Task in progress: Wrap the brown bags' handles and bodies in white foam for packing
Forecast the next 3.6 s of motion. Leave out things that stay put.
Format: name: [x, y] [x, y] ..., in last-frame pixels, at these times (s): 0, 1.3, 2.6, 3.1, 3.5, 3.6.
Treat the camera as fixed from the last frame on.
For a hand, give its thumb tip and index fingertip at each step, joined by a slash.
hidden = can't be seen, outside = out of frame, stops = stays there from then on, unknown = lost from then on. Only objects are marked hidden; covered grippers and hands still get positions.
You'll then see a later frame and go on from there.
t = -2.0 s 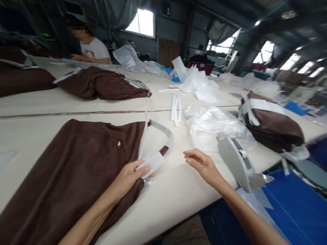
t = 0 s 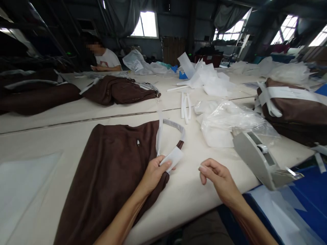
brown handbag: [115, 177] [120, 161] [128, 148] [112, 181] [115, 187] [115, 187]
small white foam piece: [172, 159] [168, 158] [172, 158] [176, 163] [181, 168] [181, 168]
grey tape dispenser: [261, 159] [261, 159] [257, 156] [252, 152] [248, 148] [248, 148]
piece of clear tape: [200, 169] [174, 161] hidden hidden hidden hidden
left hand: [172, 161]/[172, 164] [170, 162]/[168, 162] [175, 161]/[167, 155] [177, 172]/[176, 163] [151, 155]/[154, 151] [145, 139]/[146, 139]
right hand: [201, 168]/[203, 175] [172, 158]/[175, 162] [271, 178]/[282, 173] unknown

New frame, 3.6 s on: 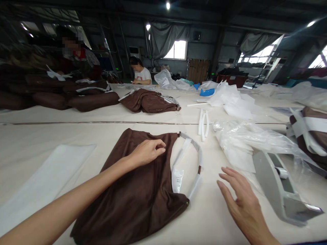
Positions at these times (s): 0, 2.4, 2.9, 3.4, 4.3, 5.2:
brown handbag: [133, 187] [120, 172] [117, 176] [123, 198] [125, 182] [129, 194]
small white foam piece: hidden hidden hidden [192, 179] [179, 157] [180, 151]
left hand: [164, 149]/[165, 148] [179, 167]/[177, 161] [179, 168]/[176, 162] [175, 156]/[174, 155] [173, 155]/[177, 150] [175, 160]/[179, 155]

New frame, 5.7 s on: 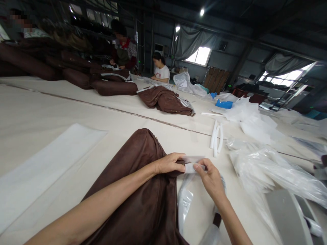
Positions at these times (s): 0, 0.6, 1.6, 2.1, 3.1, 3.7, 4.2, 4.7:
brown handbag: [141, 201] [141, 196] [145, 189] [142, 186] [158, 167] [164, 171] [165, 177] [137, 192]
piece of clear tape: hidden hidden hidden hidden outside outside outside [218, 190]
left hand: [186, 171]/[189, 166] [190, 171]/[190, 169] [190, 167]/[190, 161] [192, 169]/[185, 170] [194, 169]/[183, 168] [197, 172]/[185, 171] [195, 168]/[184, 168] [191, 170]/[186, 169]
right hand: [196, 164]/[199, 170] [197, 172]/[193, 158] [199, 170]/[198, 175] [209, 168]/[207, 177] outside outside outside [220, 191]/[217, 200]

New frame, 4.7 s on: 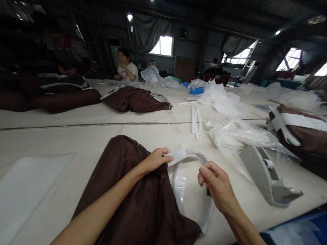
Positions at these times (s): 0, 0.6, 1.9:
brown handbag: [128, 201] [128, 193] [131, 182]
piece of clear tape: [201, 167] [175, 159] hidden
left hand: [176, 159]/[172, 160] [173, 157]/[171, 159] [171, 152]/[172, 155]
right hand: [202, 167]/[203, 175] [174, 158]/[179, 168] [170, 157]/[170, 161]

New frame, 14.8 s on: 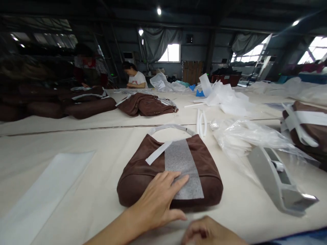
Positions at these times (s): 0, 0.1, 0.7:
long white foam strip: [181, 167] [180, 166] [160, 148]
left hand: [182, 206]/[186, 171] [179, 203]/[181, 170] [155, 155]/[157, 143]

